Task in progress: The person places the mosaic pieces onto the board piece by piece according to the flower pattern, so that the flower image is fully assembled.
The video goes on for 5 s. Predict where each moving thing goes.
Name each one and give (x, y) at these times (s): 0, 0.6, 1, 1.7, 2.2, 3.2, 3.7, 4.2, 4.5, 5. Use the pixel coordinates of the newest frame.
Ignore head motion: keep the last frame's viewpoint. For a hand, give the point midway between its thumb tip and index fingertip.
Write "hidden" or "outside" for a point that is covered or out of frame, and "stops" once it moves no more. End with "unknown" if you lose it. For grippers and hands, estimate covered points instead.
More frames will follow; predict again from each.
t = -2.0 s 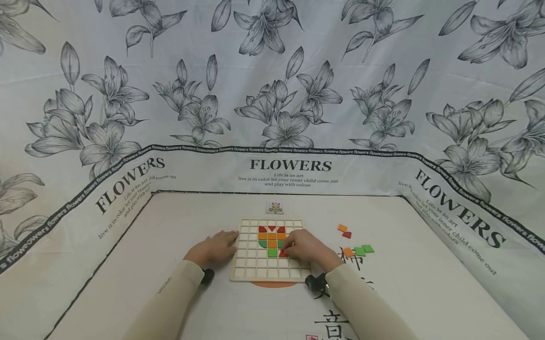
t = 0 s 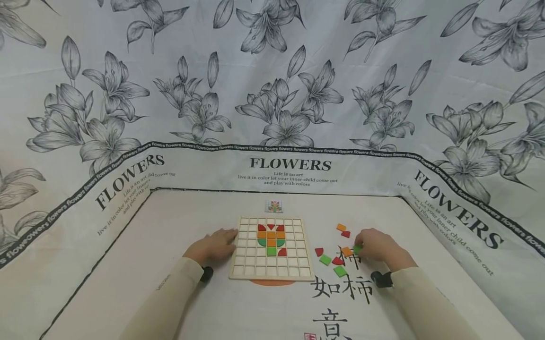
green square tile: (358, 249) (336, 243) (319, 248) (296, 251) (291, 252) stops
right hand: (365, 251) (342, 245) (325, 249) (303, 251) (299, 252) (300, 249) (318, 238) (332, 232) (337, 232) (347, 234)

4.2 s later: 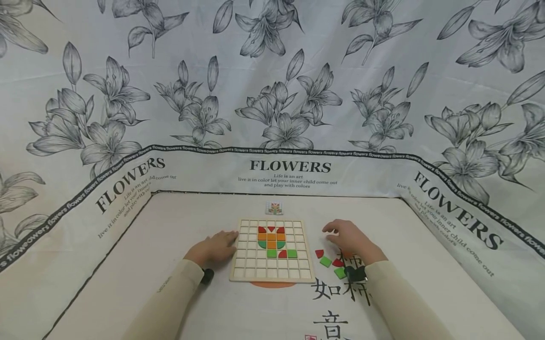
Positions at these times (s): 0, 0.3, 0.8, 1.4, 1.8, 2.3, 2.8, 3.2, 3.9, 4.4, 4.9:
red quarter-circle tile: hidden hidden (345, 235) (346, 235) (347, 235) (338, 234) (323, 234) (314, 238) (289, 241) (272, 248) (262, 252)
right hand: (332, 234) (337, 233) (347, 235) (351, 238) (352, 239) (341, 236) (325, 233) (317, 236) (295, 239) (279, 244) (269, 246)

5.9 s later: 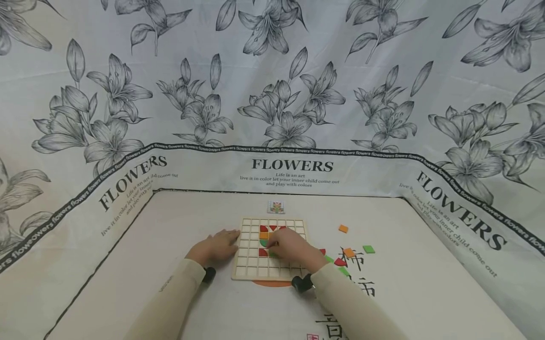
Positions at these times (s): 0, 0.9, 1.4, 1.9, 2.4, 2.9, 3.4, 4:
green square tile: (329, 259) (329, 259) (329, 259) (329, 259) (326, 258) (314, 253) (292, 250) (272, 250)
right hand: (277, 249) (308, 248) (325, 256) (332, 261) (332, 259) (318, 255) (299, 250) (278, 249)

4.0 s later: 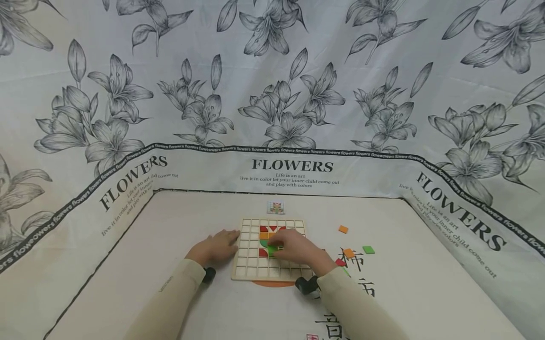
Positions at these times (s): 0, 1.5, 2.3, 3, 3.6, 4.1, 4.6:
green square tile: (272, 250) (253, 253) stops
right hand: (278, 249) (259, 252) (285, 247) (317, 245) (326, 252) (326, 252) (321, 247)

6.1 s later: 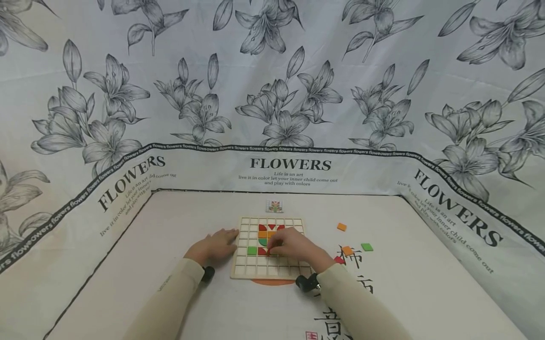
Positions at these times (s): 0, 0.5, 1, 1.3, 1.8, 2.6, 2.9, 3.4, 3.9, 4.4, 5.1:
red quarter-circle tile: (272, 248) (257, 258) (253, 259) stops
orange square tile: (347, 250) (347, 250) (347, 250) (347, 250) (347, 250) (347, 250) (347, 250) (347, 250) (347, 249) (347, 249) (330, 244)
right hand: (277, 250) (264, 254) (258, 253) (255, 255) (257, 260) (283, 253) (296, 250) (325, 244) (347, 250) (351, 250) (332, 245)

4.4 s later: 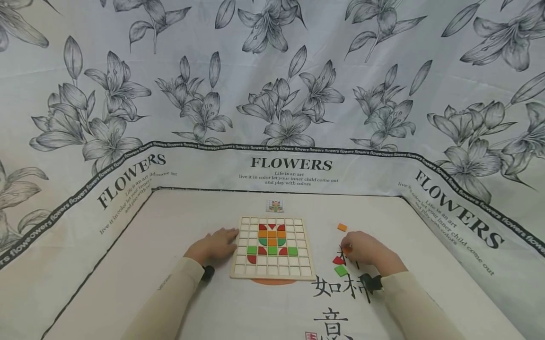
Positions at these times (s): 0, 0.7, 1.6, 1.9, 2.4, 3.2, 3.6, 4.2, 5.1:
orange square tile: (347, 249) (330, 244) (296, 248) (285, 250) (269, 258) (263, 259) stops
right hand: (351, 251) (332, 245) (301, 250) (289, 252) (275, 260) (268, 262) (270, 261) (295, 249) (351, 243)

